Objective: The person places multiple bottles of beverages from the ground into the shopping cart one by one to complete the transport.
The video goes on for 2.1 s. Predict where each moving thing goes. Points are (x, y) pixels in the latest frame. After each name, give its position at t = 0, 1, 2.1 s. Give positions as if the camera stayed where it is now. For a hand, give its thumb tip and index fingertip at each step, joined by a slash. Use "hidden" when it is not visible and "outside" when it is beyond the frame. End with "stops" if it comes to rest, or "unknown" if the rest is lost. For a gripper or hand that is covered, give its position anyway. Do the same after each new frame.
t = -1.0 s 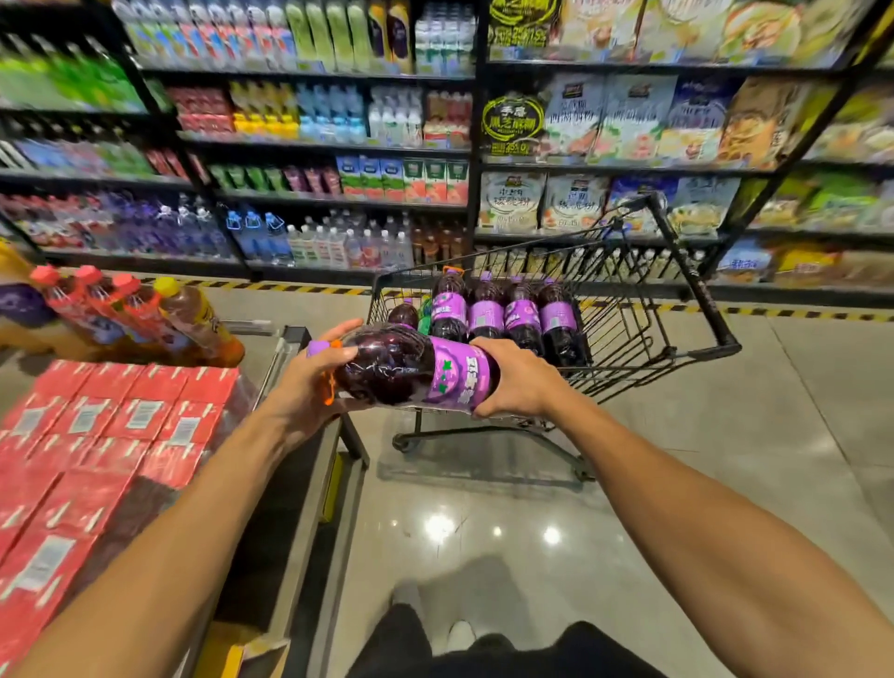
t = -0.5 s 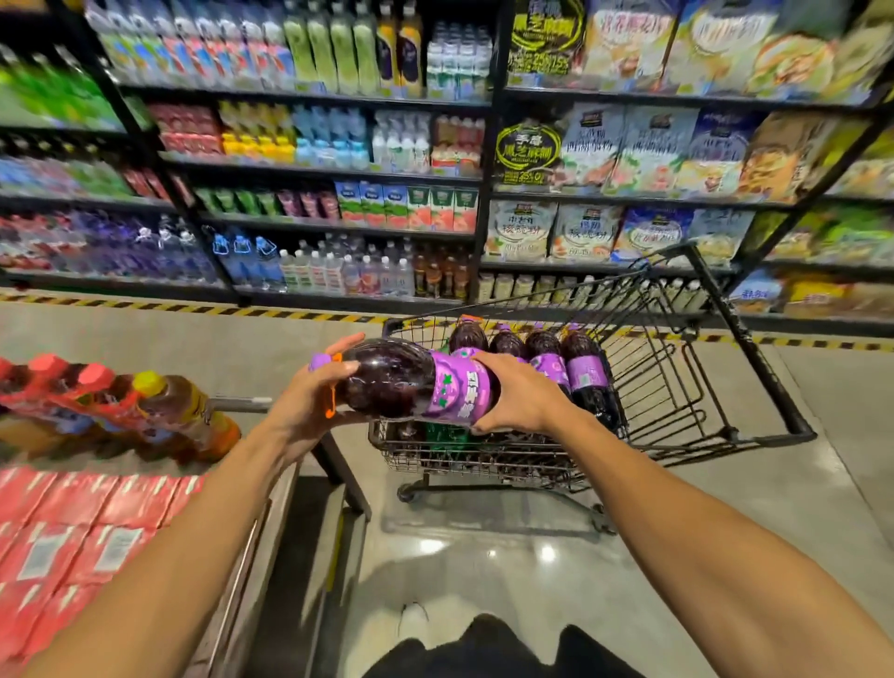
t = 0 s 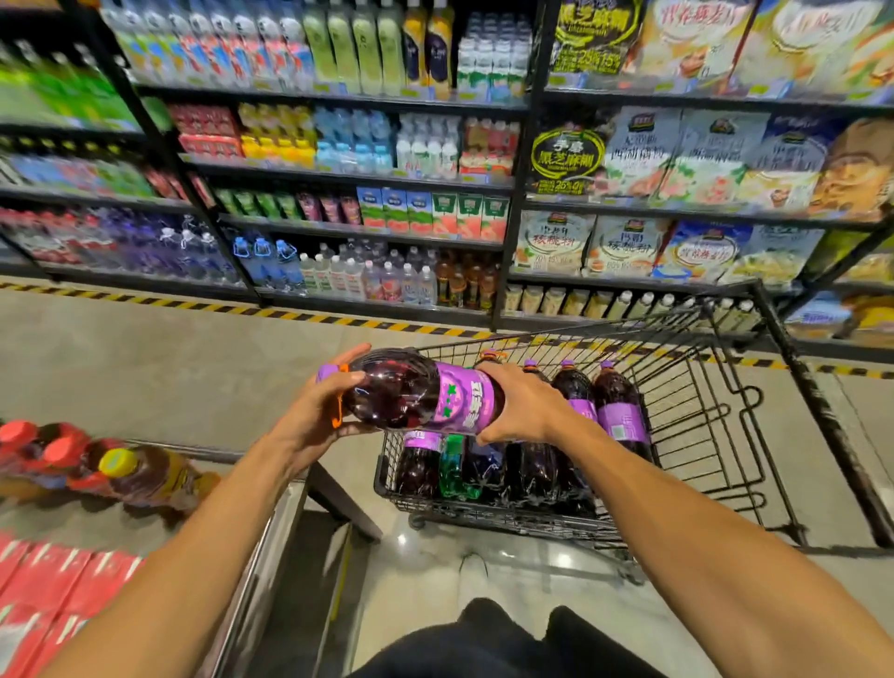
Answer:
large dark soda bottle with purple label: (418, 394) (419, 353) (428, 408)
left hand: (371, 381)/(377, 348) (394, 290)/(396, 302) (429, 396)/(431, 379)
right hand: (476, 442)/(476, 372) (424, 409)/(449, 380) (443, 420)/(452, 412)

